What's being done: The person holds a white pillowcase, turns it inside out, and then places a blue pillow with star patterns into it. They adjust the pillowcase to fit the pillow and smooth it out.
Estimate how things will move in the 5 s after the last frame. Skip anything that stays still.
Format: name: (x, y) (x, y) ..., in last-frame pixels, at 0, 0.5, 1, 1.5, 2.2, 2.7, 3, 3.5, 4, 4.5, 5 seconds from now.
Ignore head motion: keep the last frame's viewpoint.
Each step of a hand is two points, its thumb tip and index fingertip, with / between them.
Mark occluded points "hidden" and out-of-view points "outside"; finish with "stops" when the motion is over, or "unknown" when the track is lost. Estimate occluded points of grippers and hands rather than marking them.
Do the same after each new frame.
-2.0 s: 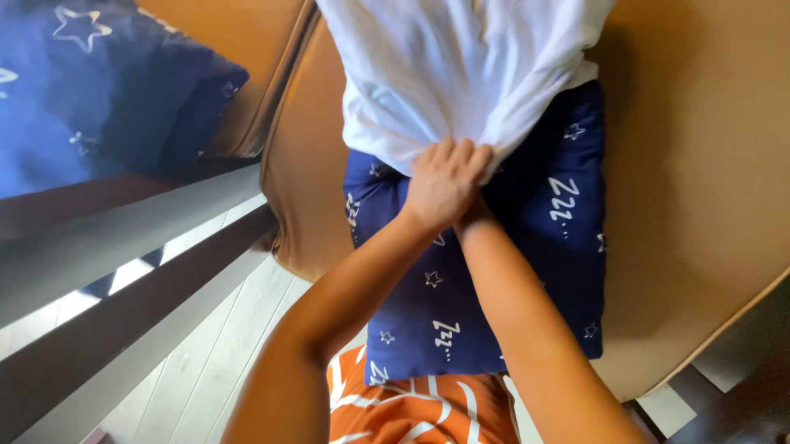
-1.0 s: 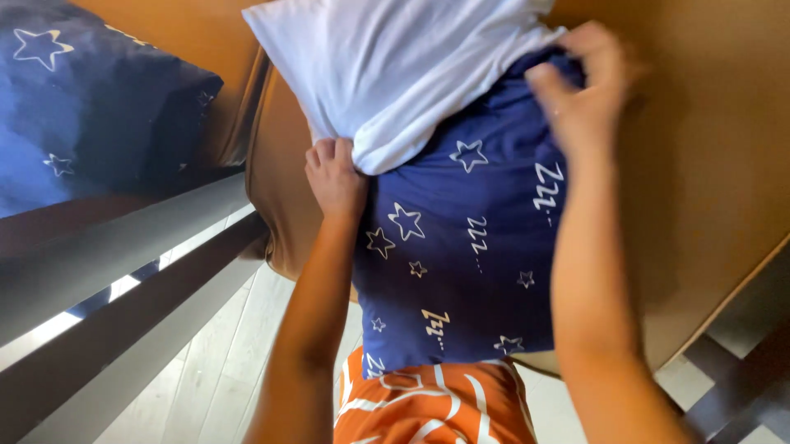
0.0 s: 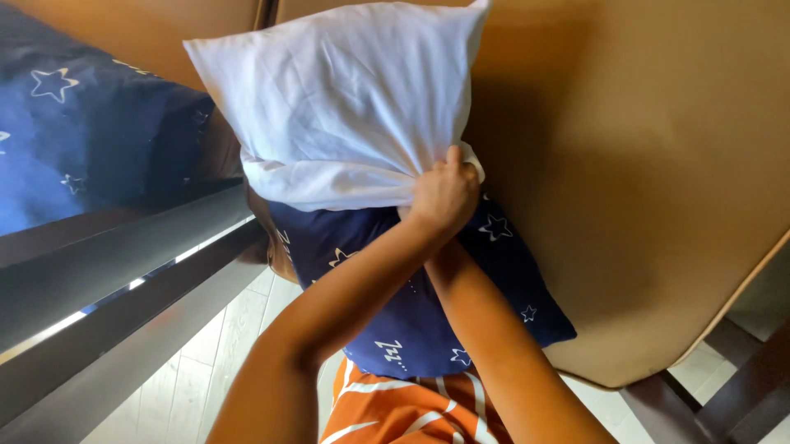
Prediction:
white pillowcase: (352, 105) (332, 115) (385, 103) (372, 100) (400, 98) (426, 95) (409, 88) (401, 28) (322, 66) (327, 50) (325, 62)
navy pillow with stars and Zzz print: (413, 290) (410, 282) (420, 270) (444, 269) (433, 268) (450, 264) (452, 255) (414, 220) (439, 195) (426, 214) (444, 218)
left hand: (466, 181)/(460, 174) (382, 206)/(363, 199) (419, 193)/(409, 188) (460, 66)/(444, 23) (311, 80)/(287, 52) (311, 68)/(290, 45) (393, 154)/(367, 118) (349, 150)/(356, 114) (316, 233)/(319, 227) (294, 112)/(285, 90) (429, 46)/(424, 14)
right hand: (409, 157)/(427, 155) (426, 170)/(453, 145) (436, 58)/(452, 14) (472, 44)/(485, 6) (437, 36)/outside (557, 55)/(554, 41) (583, 162)/(586, 153) (417, 245)/(444, 144) (362, 207)/(354, 146) (362, 175)/(357, 92) (382, 152)/(384, 104)

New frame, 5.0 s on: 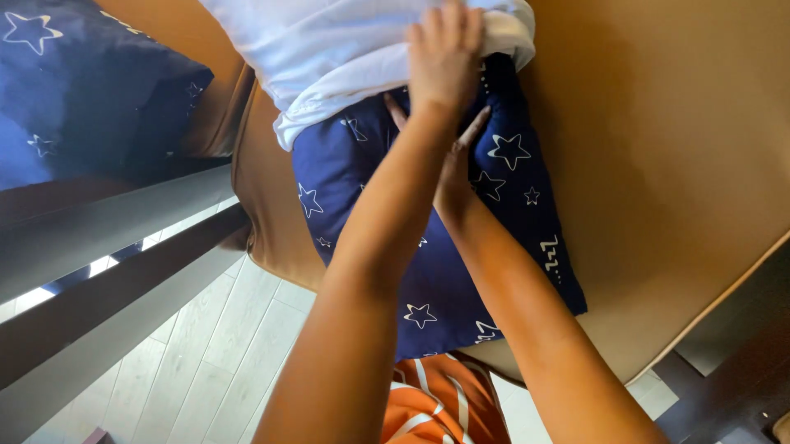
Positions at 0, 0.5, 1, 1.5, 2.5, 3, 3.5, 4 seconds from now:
white pillowcase: (358, 43) (380, 69) (367, 81) (371, 85) (391, 107) (402, 133) (420, 139) (401, 132)
navy pillow with stars and Zzz print: (451, 222) (434, 239) (437, 242) (435, 232) (448, 255) (422, 302) (441, 307) (448, 302)
left hand: (467, 46)/(469, 12) (396, 150)/(400, 131) (325, 188)/(324, 174) (293, 162)/(286, 150) (317, 195)/(322, 181) (346, 236)/(350, 195) (389, 258)/(404, 234) (463, 95)/(451, 59)
right hand: (397, 146)/(408, 98) (385, 163)/(416, 104) (386, 138)/(430, 86) (387, 154)/(436, 97) (414, 135)/(452, 102) (548, 208)/(531, 199) (466, 83)/(483, 40) (480, 84)/(493, 41)

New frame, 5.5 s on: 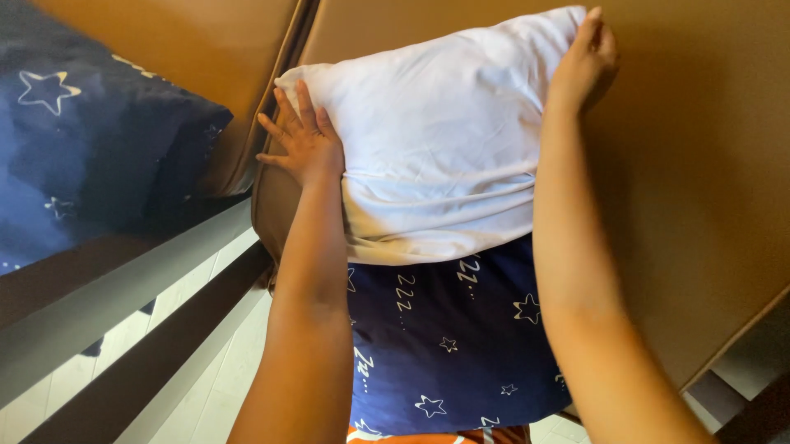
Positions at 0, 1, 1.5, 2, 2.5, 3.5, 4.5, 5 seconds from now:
white pillowcase: (438, 148) (412, 140) (429, 130) (555, 78) (444, 100) (459, 104) (465, 108) (452, 113)
navy pillow with stars and Zzz print: (451, 327) (449, 324) (458, 308) (533, 290) (471, 263) (479, 277) (478, 265) (470, 275)
left hand: (322, 107)/(299, 82) (522, 152)/(524, 108) (383, 164)/(355, 131) (455, 202)/(426, 156) (338, 233)/(340, 226) (517, 187)/(522, 170) (345, 137)/(339, 133) (338, 155)/(331, 160)
right hand: (562, 16)/(570, 8) (463, 208)/(506, 175) (565, 219)/(566, 200) (503, 247)/(579, 150) (389, 249)/(420, 186) (386, 228)/(409, 174) (381, 224)/(410, 166) (383, 223)/(418, 170)

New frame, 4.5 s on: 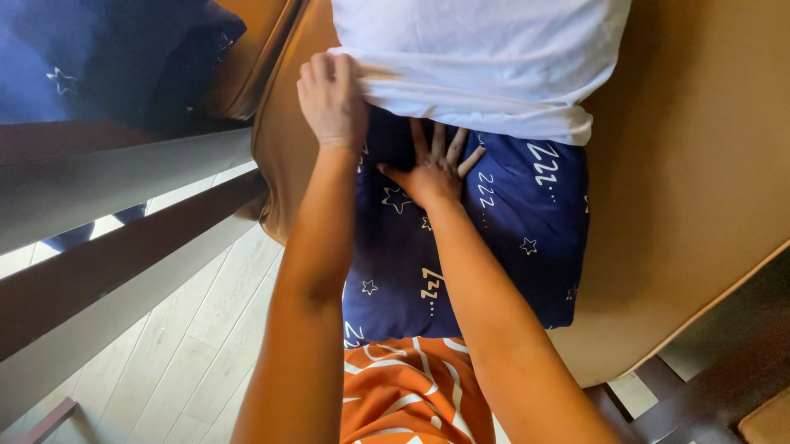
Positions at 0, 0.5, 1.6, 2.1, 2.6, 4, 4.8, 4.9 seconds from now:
white pillowcase: (481, 55) (467, 58) (461, 79) (417, 196) (411, 186) (436, 190) (430, 189) (442, 190)
navy pillow with stars and Zzz print: (469, 222) (460, 231) (488, 239) (642, 199) (639, 194) (640, 174) (629, 169) (630, 167)
left hand: (356, 69)/(351, 64) (347, 88)/(339, 91) (392, 192)/(391, 173) (517, 221)/(521, 188) (468, 179)/(471, 155) (496, 241)/(485, 211) (344, 241)/(314, 229) (393, 222)/(366, 200)
right hand: (380, 170)/(416, 114) (381, 169)/(423, 121) (415, 177)/(422, 158) (552, 176)/(542, 165) (541, 166)/(534, 160) (548, 156)/(539, 150) (531, 148)/(525, 140) (530, 148)/(524, 142)

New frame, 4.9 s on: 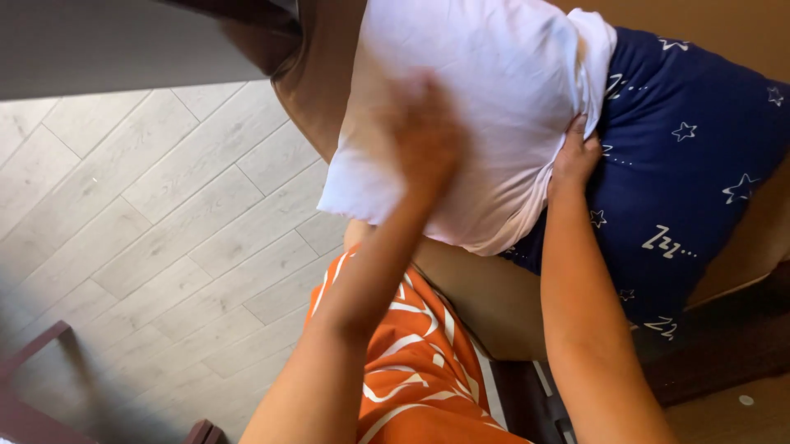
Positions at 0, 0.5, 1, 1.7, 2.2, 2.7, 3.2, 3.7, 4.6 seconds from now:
white pillowcase: (481, 123) (453, 122) (474, 110) outside outside (446, 10) outside outside (453, 47)
navy pillow with stars and Zzz print: (667, 166) (652, 185) (650, 219) (570, 144) (561, 176) (562, 179) (546, 186) (447, 219) (421, 249)
left hand: (423, 134)/(405, 99) (385, 90)/(365, 52) (401, 33)/(397, 30) (389, 97)/(383, 90) (415, 84)/(423, 66) (397, 158)/(399, 136) (448, 156)/(463, 119) (497, 79)/(519, 47) (520, 207)/(519, 204)
right hand: (582, 115)/(575, 110) (632, 109)/(625, 113) (727, 144)/(753, 155) (470, 216)/(488, 190) (448, 134)/(516, 78) (450, 106)/(517, 68) (545, 103)/(603, 75) (457, 164)/(513, 121) (457, 154)/(484, 140)

